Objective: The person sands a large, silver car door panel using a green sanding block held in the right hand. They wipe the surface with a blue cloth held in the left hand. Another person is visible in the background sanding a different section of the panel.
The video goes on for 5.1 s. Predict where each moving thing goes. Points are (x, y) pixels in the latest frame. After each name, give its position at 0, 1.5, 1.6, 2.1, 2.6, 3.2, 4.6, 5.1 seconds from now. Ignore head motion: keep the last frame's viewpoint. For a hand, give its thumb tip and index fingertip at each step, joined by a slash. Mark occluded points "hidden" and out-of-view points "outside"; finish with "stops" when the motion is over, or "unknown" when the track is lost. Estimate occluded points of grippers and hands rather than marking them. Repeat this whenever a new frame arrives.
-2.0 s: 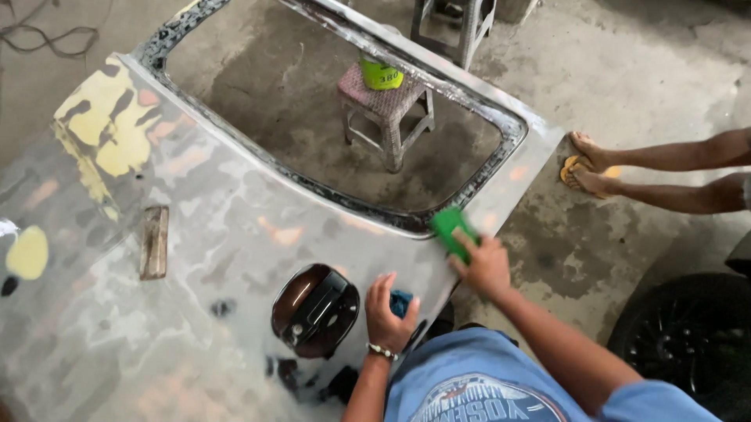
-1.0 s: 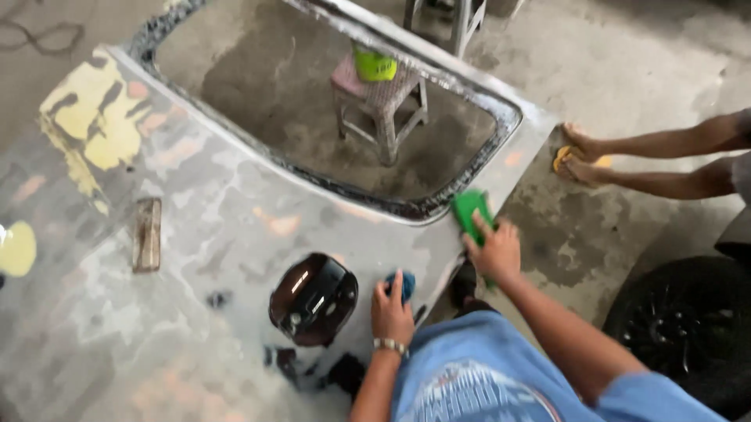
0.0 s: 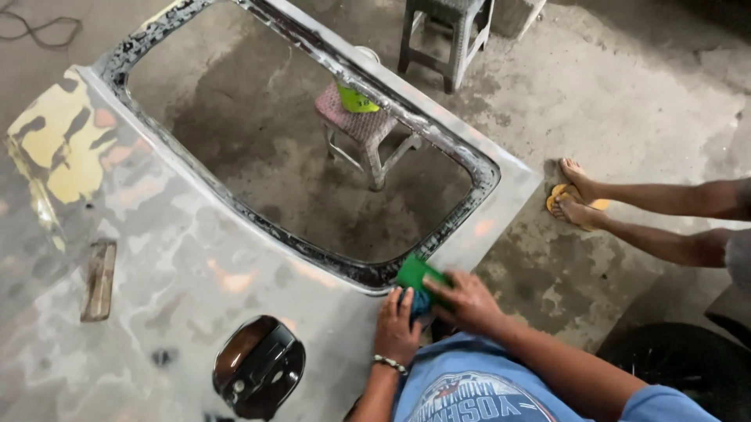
green sanding block: (424, 280) (416, 293) (444, 250) (388, 296) (386, 294) (357, 352) outside outside
blue cloth: (415, 302) (407, 322) (390, 331) (351, 372) (344, 386) (336, 408) outside outside
left hand: (417, 320)/(409, 288) (409, 334)/(394, 313) (395, 345)/(379, 325) (360, 387)/(339, 368) (352, 400)/(335, 385) (339, 420)/(323, 403) outside outside
right hand: (442, 296)/(436, 269) (438, 316)/(423, 288) (451, 283)/(454, 260) (399, 334)/(388, 299) (376, 325)/(375, 296) (369, 386)/(358, 349) outside outside

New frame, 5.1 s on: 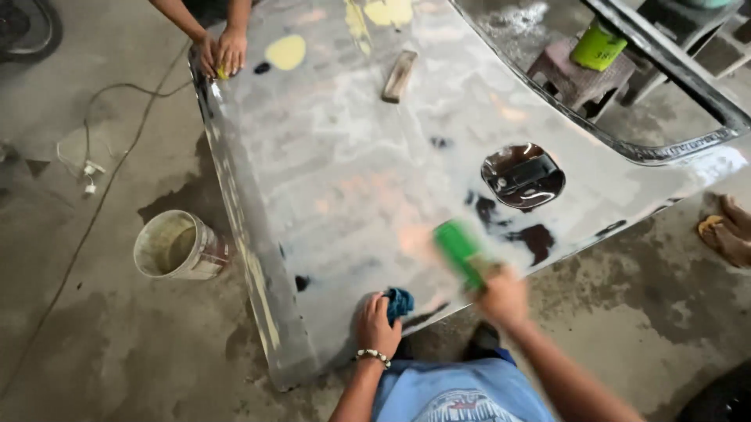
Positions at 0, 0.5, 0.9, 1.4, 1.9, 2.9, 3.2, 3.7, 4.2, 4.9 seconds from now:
green sanding block: (461, 253) (456, 238) (422, 267) (433, 225) (432, 212) (331, 283) (374, 264) (322, 281) (315, 306) (429, 215)
blue cloth: (398, 304) (390, 299) (394, 309) (398, 302) (391, 305) (321, 315) (314, 327) (301, 322) (311, 323) (331, 305)
left hand: (397, 312)/(386, 292) (393, 316)/(381, 297) (394, 321)/(382, 300) (397, 315)/(385, 295) (391, 317)/(378, 302) (329, 318)/(318, 308) (323, 328)/(308, 319) (311, 329)/(301, 325) (318, 327)/(309, 321) (338, 312)/(325, 305)
right hand: (472, 287)/(471, 259) (461, 270)/(467, 244) (445, 290)/(435, 262) (446, 253)/(444, 231) (439, 240)/(462, 213) (353, 304)/(343, 280) (376, 297)/(376, 273) (333, 315)/(329, 285) (334, 325)/(329, 292) (407, 245)/(425, 224)

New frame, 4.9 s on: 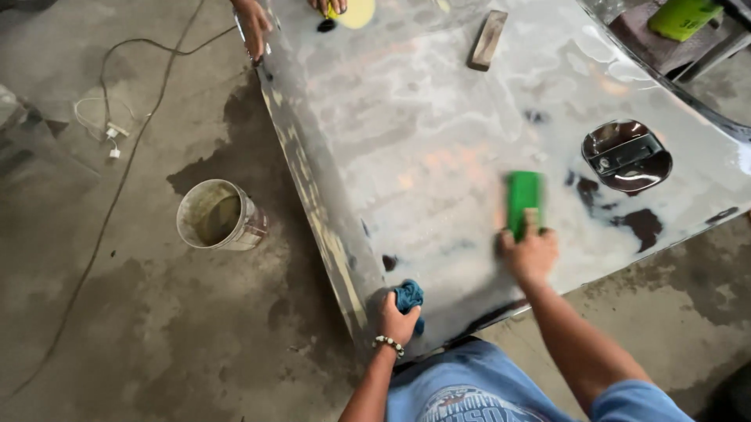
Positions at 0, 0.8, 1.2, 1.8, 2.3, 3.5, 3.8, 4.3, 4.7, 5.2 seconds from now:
green sanding block: (523, 207) (413, 241) (404, 260) (404, 208) (445, 185) (384, 313) (507, 251) (491, 248) (503, 222) (502, 215)
blue cloth: (408, 298) (401, 302) (398, 288) (400, 294) (394, 299) (386, 330) (388, 333) (395, 323) (399, 311) (396, 311)
left hand: (417, 305)/(401, 297) (407, 292)/(385, 291) (406, 286)/(391, 285) (406, 286)/(386, 287) (398, 294)/(378, 295) (395, 332)/(383, 326) (396, 337)/(381, 330) (404, 328)/(391, 321) (408, 315)/(398, 310) (406, 311)/(394, 307)
right hand: (497, 238)/(516, 217) (447, 256)/(432, 241) (437, 276)/(418, 253) (425, 228)/(416, 205) (447, 217)/(449, 189) (406, 347)/(394, 310) (477, 283)/(502, 258) (484, 282)/(509, 268) (491, 256)/(514, 238) (481, 249)/(504, 237)

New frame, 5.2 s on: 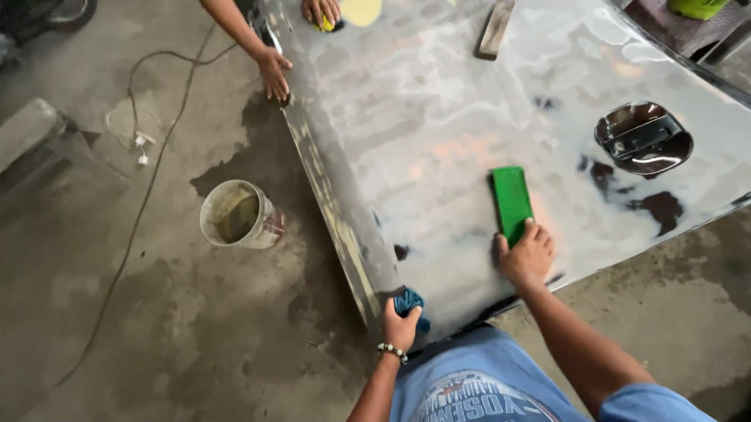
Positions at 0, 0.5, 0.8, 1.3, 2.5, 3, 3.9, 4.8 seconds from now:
green sanding block: (513, 206) (499, 214) (429, 274) (428, 278) (552, 264) (534, 267) (482, 309) (470, 282)
blue cloth: (410, 306) (403, 312) (401, 318) (398, 324) (411, 340) (408, 354) (367, 363) (392, 337)
left hand: (419, 306)/(407, 302) (413, 310)/(401, 306) (411, 318)/(399, 313) (407, 324)/(395, 319) (420, 343)/(407, 337) (418, 358)/(403, 352) (374, 365)/(364, 359) (402, 343)/(392, 333)
right hand: (493, 242)/(516, 229) (487, 246)/(517, 230) (449, 309)/(455, 280) (441, 316)/(436, 284) (524, 295)/(558, 272) (515, 306)/(540, 277) (472, 349)/(499, 320) (463, 330)/(472, 296)

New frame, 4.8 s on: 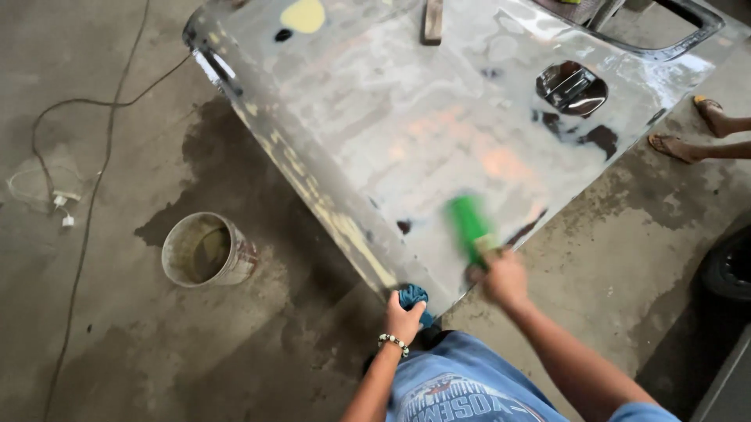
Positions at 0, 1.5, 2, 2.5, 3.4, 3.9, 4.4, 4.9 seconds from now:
green sanding block: (472, 231) (414, 247) (409, 256) (434, 226) (524, 194) (477, 190) (408, 218) (431, 198)
blue cloth: (413, 300) (414, 290) (412, 299) (425, 265) (457, 261) (456, 234) (421, 264) (400, 275)
left hand: (424, 301)/(411, 297) (424, 291)/(407, 284) (420, 299)/(407, 292) (430, 274)/(417, 260) (456, 274)/(440, 247) (455, 252)/(443, 215) (427, 268)/(424, 261) (404, 273)/(406, 272)
right hand: (475, 275)/(476, 243) (437, 272)/(427, 240) (432, 285)/(424, 252) (451, 265)/(445, 228) (512, 221)/(539, 198) (478, 226)/(490, 195) (434, 248)/(430, 217) (442, 236)/(444, 216)

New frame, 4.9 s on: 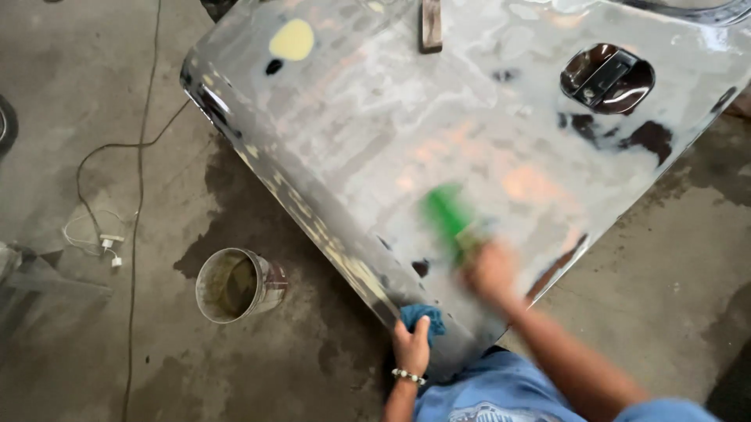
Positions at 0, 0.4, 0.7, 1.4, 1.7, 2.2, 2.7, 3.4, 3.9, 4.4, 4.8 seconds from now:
green sanding block: (453, 223) (546, 192) (432, 275) (585, 203) (451, 298) (433, 287) (418, 273) (520, 185) (499, 191) (471, 169) (475, 149)
blue cloth: (422, 319) (427, 322) (439, 317) (439, 308) (443, 309) (437, 316) (432, 313) (401, 319) (398, 292) (385, 264) (379, 258)
left hand: (426, 316)/(429, 314) (432, 320)/(430, 316) (446, 319)/(439, 312) (447, 308)/(438, 307) (452, 309)/(443, 303) (446, 318)/(435, 311) (442, 318)/(428, 308) (410, 324)/(401, 316) (407, 298)/(394, 288) (392, 270)/(382, 263) (385, 260)/(375, 257)
right hand: (469, 267)/(470, 242) (521, 232)/(538, 207) (472, 305)/(461, 280) (556, 245)/(577, 215) (505, 326)/(497, 307) (473, 313)/(468, 289) (459, 298)/(445, 274) (495, 217)/(525, 198) (475, 221)/(501, 200) (462, 204)/(480, 198) (455, 179)/(480, 158)

